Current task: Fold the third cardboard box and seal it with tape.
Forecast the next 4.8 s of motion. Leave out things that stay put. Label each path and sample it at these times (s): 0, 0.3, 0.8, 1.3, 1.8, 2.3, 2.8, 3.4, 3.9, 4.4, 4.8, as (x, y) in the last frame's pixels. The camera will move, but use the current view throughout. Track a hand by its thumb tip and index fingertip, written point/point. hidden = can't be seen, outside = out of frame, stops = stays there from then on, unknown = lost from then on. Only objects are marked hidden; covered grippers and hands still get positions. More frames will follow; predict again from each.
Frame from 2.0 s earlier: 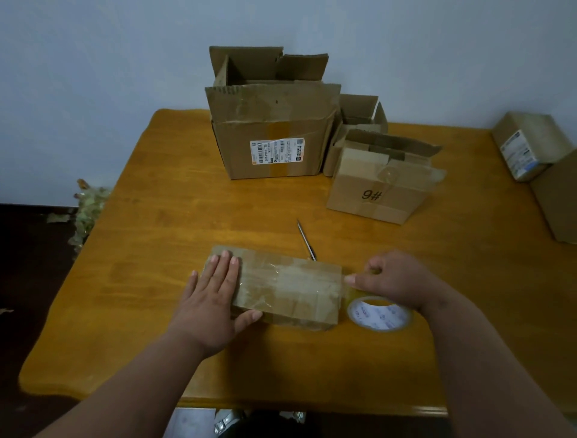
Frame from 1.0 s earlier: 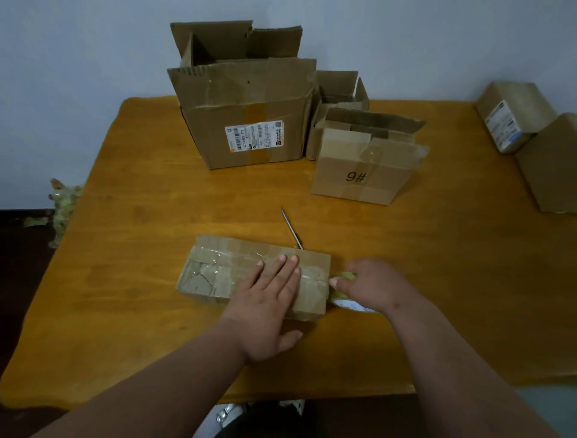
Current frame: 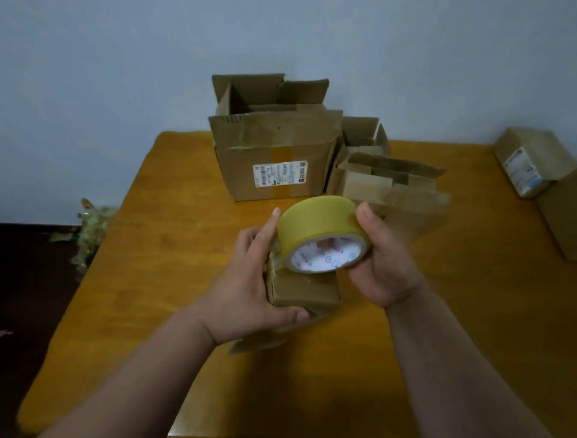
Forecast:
long narrow cardboard box: (293, 294) (235, 297) (211, 305) (233, 320) (244, 328) (244, 318) (243, 316) (238, 316) (240, 316) (239, 304) (238, 296)
roll of yellowish packing tape: (322, 235) (297, 240) (274, 279) (217, 276) (200, 328) (270, 305) (284, 309) (331, 313) (334, 305) (334, 305) (333, 313)
left hand: (306, 316)/(279, 208) (242, 324)/(209, 224) (208, 342)/(201, 224) (206, 343)/(194, 250) (198, 380)/(184, 294) (206, 354)/(184, 274) (225, 350)/(187, 282) (251, 345)/(233, 284) (250, 345)/(242, 291) (286, 350)/(274, 272) (307, 332)/(313, 262)
right hand: (348, 204)/(310, 217) (283, 208)/(310, 227) (242, 266)/(272, 268) (225, 256)/(227, 262) (194, 309)/(210, 314) (258, 300)/(274, 301) (269, 291)/(291, 295) (292, 294)/(320, 295) (314, 300)/(332, 297) (309, 295)/(318, 282) (315, 303)/(326, 307)

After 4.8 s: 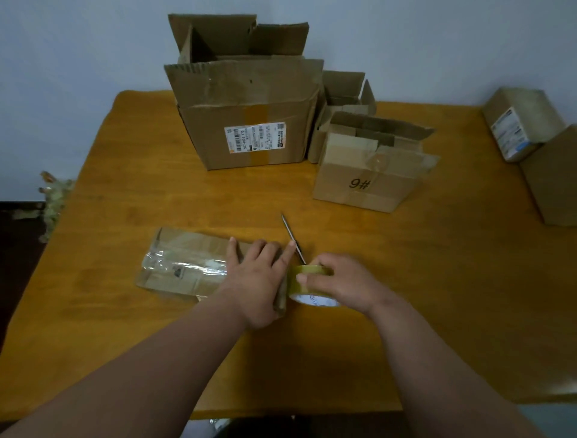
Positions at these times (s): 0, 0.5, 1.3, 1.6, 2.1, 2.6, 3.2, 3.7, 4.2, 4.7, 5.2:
long narrow cardboard box: (213, 271) (242, 263) (143, 284) (136, 290) (143, 300) (160, 300) (222, 292) (216, 297) (217, 303) (229, 302) (229, 302)
roll of yellowish packing tape: (314, 285) (287, 223) (219, 259) (204, 255) (222, 258) (173, 232) (155, 300) (242, 276) (241, 278) (252, 276) (251, 275)
left hand: (288, 305)/(293, 233) (268, 291)/(258, 202) (162, 319)/(132, 207) (148, 327)/(111, 200) (153, 339)/(116, 205) (115, 332)/(92, 231) (174, 321)/(164, 284) (167, 327)/(139, 269) (212, 299)/(220, 251) (214, 288)/(236, 267) (218, 291)/(229, 280)
right hand: (295, 276)/(307, 280) (296, 206)/(283, 201) (191, 232)/(219, 240) (167, 232)/(206, 236) (181, 229)/(220, 233) (222, 206)/(205, 208) (127, 300)/(149, 294) (213, 273)/(242, 266) (217, 261)/(237, 270) (308, 247)/(307, 253) (300, 244)/(302, 247)

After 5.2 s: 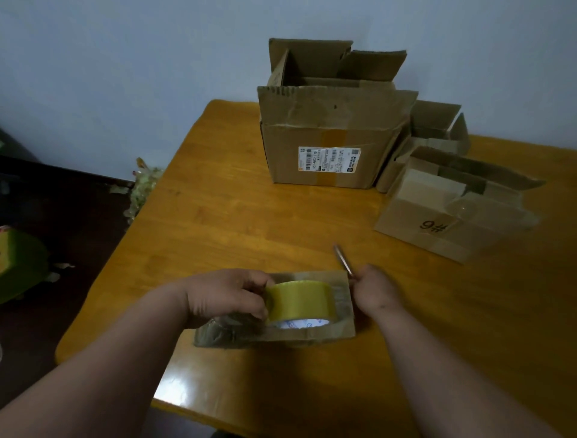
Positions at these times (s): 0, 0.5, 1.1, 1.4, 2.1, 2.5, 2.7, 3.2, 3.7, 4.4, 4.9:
long narrow cardboard box: (272, 323) (267, 319) (228, 316) (249, 318) (249, 318) (249, 318) (249, 318) (249, 318) (259, 302) (260, 290) (260, 286)
roll of yellowish packing tape: (300, 304) (294, 291) (241, 265) (257, 262) (262, 267) (258, 267) (257, 264) (253, 264) (225, 245) (214, 288) (209, 300)
slim metal utility knife: (345, 263) (378, 280) (317, 251) (326, 288) (251, 342) (249, 342) (256, 344) (271, 336) (307, 310) (296, 298) (296, 297)
left hand: (266, 314)/(277, 303) (274, 297)/(273, 295) (237, 286)/(240, 284) (252, 281)/(251, 283) (258, 284)/(249, 289) (253, 289)/(251, 287) (251, 289)/(249, 280) (248, 281)/(243, 284) (224, 265)/(215, 266) (206, 329)/(204, 301) (200, 327)/(188, 315)
right hand: (353, 277)/(354, 280) (360, 295)/(361, 293) (315, 265)/(308, 252) (334, 303)/(320, 293) (274, 340)/(276, 357) (277, 345)/(274, 353) (287, 348)/(283, 361) (302, 343)/(295, 360) (288, 319)/(305, 311) (253, 315)/(295, 297) (251, 309)/(296, 293)

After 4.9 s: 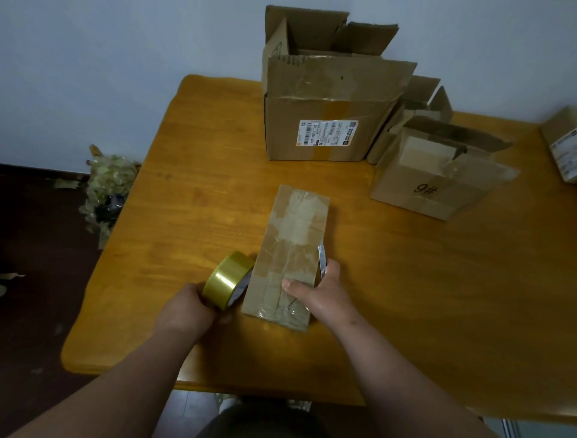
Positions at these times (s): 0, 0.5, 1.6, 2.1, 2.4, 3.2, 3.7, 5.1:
long narrow cardboard box: (287, 256) (284, 255) (326, 268) (321, 267) (320, 266) (320, 269) (328, 268) (566, 275)
slim metal utility knife: (323, 262) (332, 266) (390, 236) (384, 234) (394, 242) (375, 229) stops
left hand: (221, 308)/(207, 297) (205, 272)/(202, 290) (294, 251)/(284, 253) (312, 257)/(274, 253) (273, 245)/(277, 251) (311, 250)/(264, 222) (288, 236)/(289, 249) outside
right hand: (281, 279)/(315, 261) (312, 260)/(321, 262) (368, 246)/(395, 233) (358, 254)/(388, 239) (394, 241)/(393, 238) (347, 253)/(398, 210) (383, 246)/(387, 256) outside

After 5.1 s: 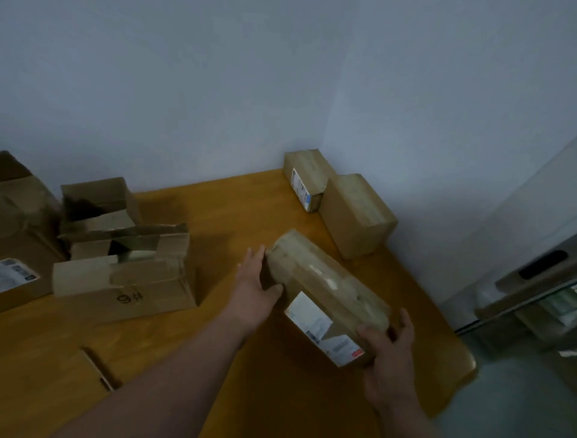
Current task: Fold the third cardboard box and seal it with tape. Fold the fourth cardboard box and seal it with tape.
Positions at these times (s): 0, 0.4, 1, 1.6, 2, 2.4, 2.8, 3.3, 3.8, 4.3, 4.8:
long narrow cardboard box: (327, 298) (299, 262) (290, 193) (285, 193) stops
large cardboard box marked 6#: (23, 235) (23, 235) (23, 235) (23, 235) (23, 235) (23, 235) (29, 246) outside outside outside (28, 359)
left hand: (280, 284)/(260, 242) (300, 261)/(274, 248) (299, 215)/(279, 199) (162, 321)/(165, 314) outside outside outside outside outside outside outside
right hand: (351, 326)/(395, 303) (312, 279)/(341, 261) (301, 224)/(318, 208) (190, 293)/(192, 291) outside outside outside outside outside outside outside

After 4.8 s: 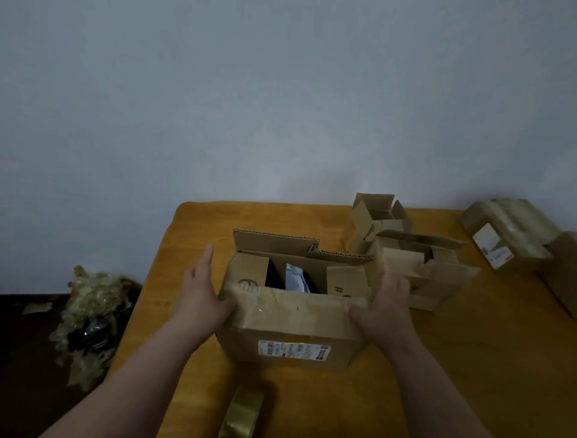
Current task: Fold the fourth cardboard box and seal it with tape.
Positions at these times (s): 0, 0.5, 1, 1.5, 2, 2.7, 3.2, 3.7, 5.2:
large cardboard box marked 6#: (294, 307) (292, 310) (281, 276) (291, 278) (291, 318) (289, 321) (292, 320) (291, 318) (299, 314)
left hand: (237, 300)/(209, 241) (251, 291)/(257, 260) (275, 291)/(245, 270) (304, 314)/(297, 300) (279, 297)/(269, 259) (274, 307)/(281, 294) (265, 302)/(283, 298) (262, 300)/(272, 306) (218, 283)/(217, 266)
right hand: (344, 304)/(385, 256) (342, 300)/(352, 275) (299, 287)/(328, 259) (327, 265)/(329, 254) (334, 299)/(313, 264) (297, 318)/(306, 307) (301, 309)/(300, 305) (299, 309)/(302, 304) (294, 317)/(304, 312)

